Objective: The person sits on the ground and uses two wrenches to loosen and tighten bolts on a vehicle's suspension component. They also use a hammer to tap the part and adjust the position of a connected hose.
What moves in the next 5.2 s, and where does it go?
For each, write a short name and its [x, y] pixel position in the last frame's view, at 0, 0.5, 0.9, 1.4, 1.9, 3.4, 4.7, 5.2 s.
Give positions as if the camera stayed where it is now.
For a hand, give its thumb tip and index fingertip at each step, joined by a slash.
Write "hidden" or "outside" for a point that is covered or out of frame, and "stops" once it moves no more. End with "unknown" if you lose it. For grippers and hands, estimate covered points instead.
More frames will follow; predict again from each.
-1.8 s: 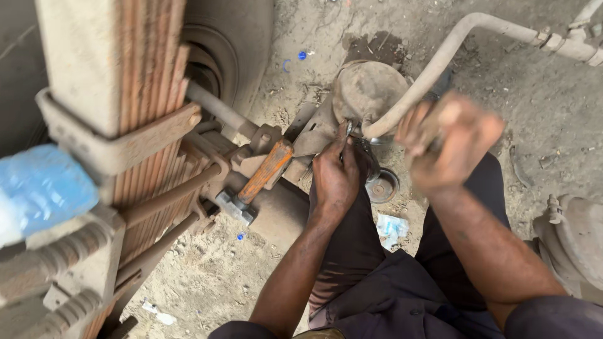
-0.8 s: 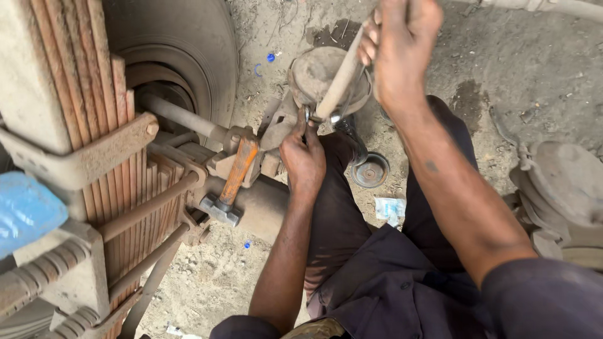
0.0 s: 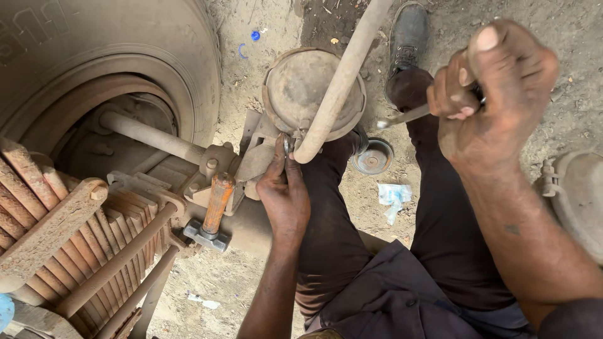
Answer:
long steel ring wrench: [419, 112] [419, 162] [420, 208] [420, 276] outside [346, 191] [324, 205] [322, 208]
small steel wrench: [285, 155] [292, 154] [289, 151] [296, 160] [292, 168] [285, 162] [284, 151] [285, 142]
left hand: [293, 156]/[283, 135] [295, 154]/[287, 135] [292, 151]/[284, 134] [299, 170]/[287, 144] [304, 175]/[305, 169] [284, 171]/[283, 155] [289, 153]/[287, 142] [288, 147]/[289, 134]
right hand: [484, 49]/[464, 81] [368, 74]/[368, 77] [365, 62]/[365, 59] [492, 280]/[474, 255] outside [345, 185]/[332, 178] [327, 192]/[311, 199] [328, 195]/[326, 232]

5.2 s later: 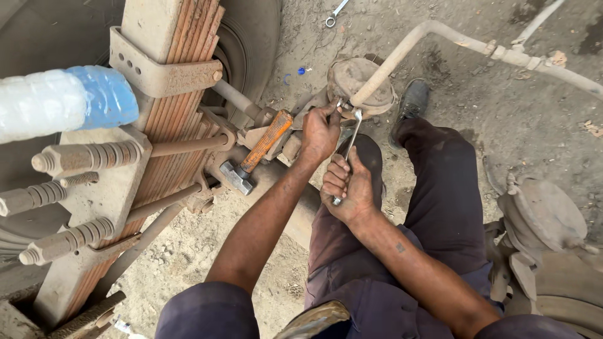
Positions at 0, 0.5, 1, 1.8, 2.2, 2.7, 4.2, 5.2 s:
long steel ring wrench: [349, 153] [364, 121] [355, 127] [354, 125] [390, 101] [390, 83] [347, 156] [353, 159]
left hand: [338, 110]/[339, 106] [337, 102]/[337, 100] [332, 113]/[332, 113] [331, 113]/[331, 100] [337, 115]/[336, 103] [333, 116]/[333, 107] [335, 115]/[333, 122] [336, 113]/[335, 112]
right hand: [354, 147]/[346, 169] [366, 107]/[377, 117] [361, 130]/[360, 117] [389, 97]/[375, 95] [444, 48]/[431, 44] [445, 1]/[440, 6] [316, 186]/[326, 188] [329, 188]/[331, 182]

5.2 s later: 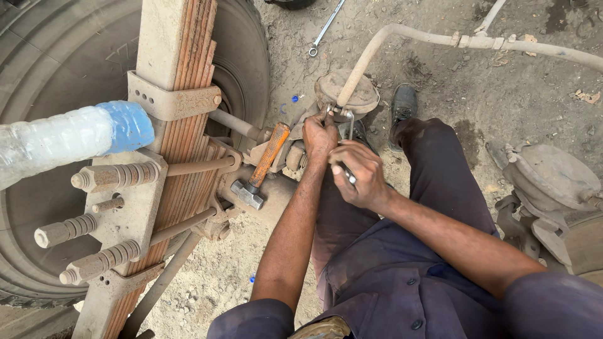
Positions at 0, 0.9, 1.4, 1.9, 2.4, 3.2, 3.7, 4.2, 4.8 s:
long steel ring wrench: [351, 137] [352, 140] [347, 136] [350, 142] [358, 125] [351, 121] [354, 89] [368, 92] [381, 96]
right hand: [334, 165]/[335, 162] [333, 174]/[342, 175] [332, 162]/[335, 160] [326, 157]/[328, 152] [319, 144]/[325, 141] [315, 150]/[315, 145] [327, 115]/[326, 112] unknown

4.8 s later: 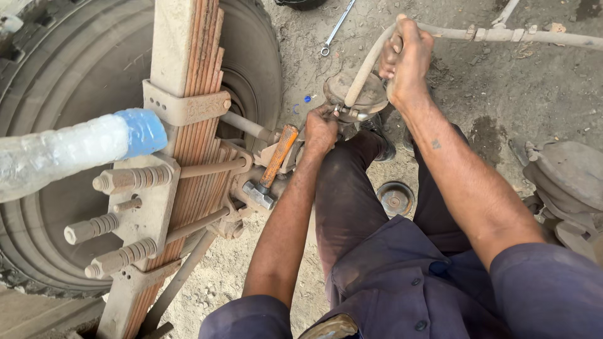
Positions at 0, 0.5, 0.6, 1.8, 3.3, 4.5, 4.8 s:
long steel ring wrench: [382, 94] [366, 112] [359, 114] [348, 145] [345, 143] [385, 86] [377, 106]
right hand: [404, 19]/[402, 47] [376, 91]/[373, 98] [359, 120]/[362, 121] [327, 188]/[333, 184] [316, 177]/[328, 178] [402, 21]/[401, 48] [390, 79]/[383, 91]

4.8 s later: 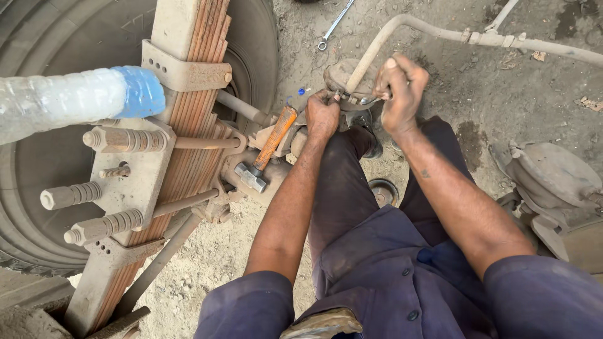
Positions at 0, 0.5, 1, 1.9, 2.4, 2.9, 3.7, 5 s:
long steel ring wrench: [379, 96] [360, 116] [351, 125] [348, 133] [349, 138] [352, 132] [354, 133] [369, 78]
right hand: [394, 70]/[385, 82] [357, 121]/[359, 129] [328, 150]/[338, 155] [322, 173]/[328, 171] [320, 177]/[327, 174] [322, 171]/[327, 170] [321, 171]/[327, 169] [357, 91]/[351, 93]

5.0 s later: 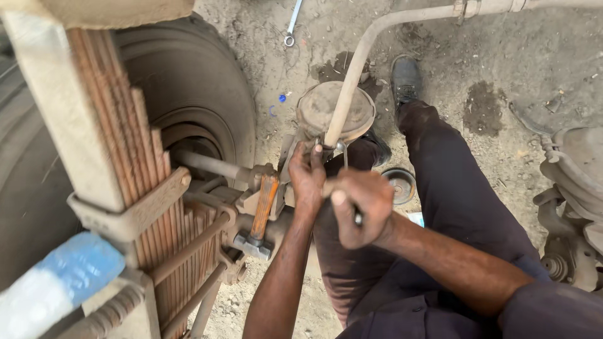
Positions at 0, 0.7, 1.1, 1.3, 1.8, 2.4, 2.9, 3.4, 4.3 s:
long steel ring wrench: [347, 168] [368, 116] [371, 175] [372, 206] [356, 208] [359, 205] [367, 192] [356, 183] [367, 166]
small steel wrench: [316, 147] [314, 145] [314, 141] [315, 141] [319, 142] [319, 143] [320, 140] [328, 136] [328, 139]
left hand: [319, 145]/[321, 141] [317, 140]/[315, 137] [316, 139]/[317, 139] [316, 138]/[317, 138] [321, 143]/[321, 142] [321, 142]/[322, 141] [322, 137]/[324, 137] [330, 136]/[328, 135] [329, 146]/[328, 138]
right hand: [337, 195]/[331, 193] [363, 64]/[349, 95] [362, 151]/[353, 158] [355, 230]/[351, 228] [343, 251]/[338, 250] [350, 249]/[347, 247] [370, 180]/[357, 187] [370, 158]/[359, 170] [377, 108]/[359, 117]

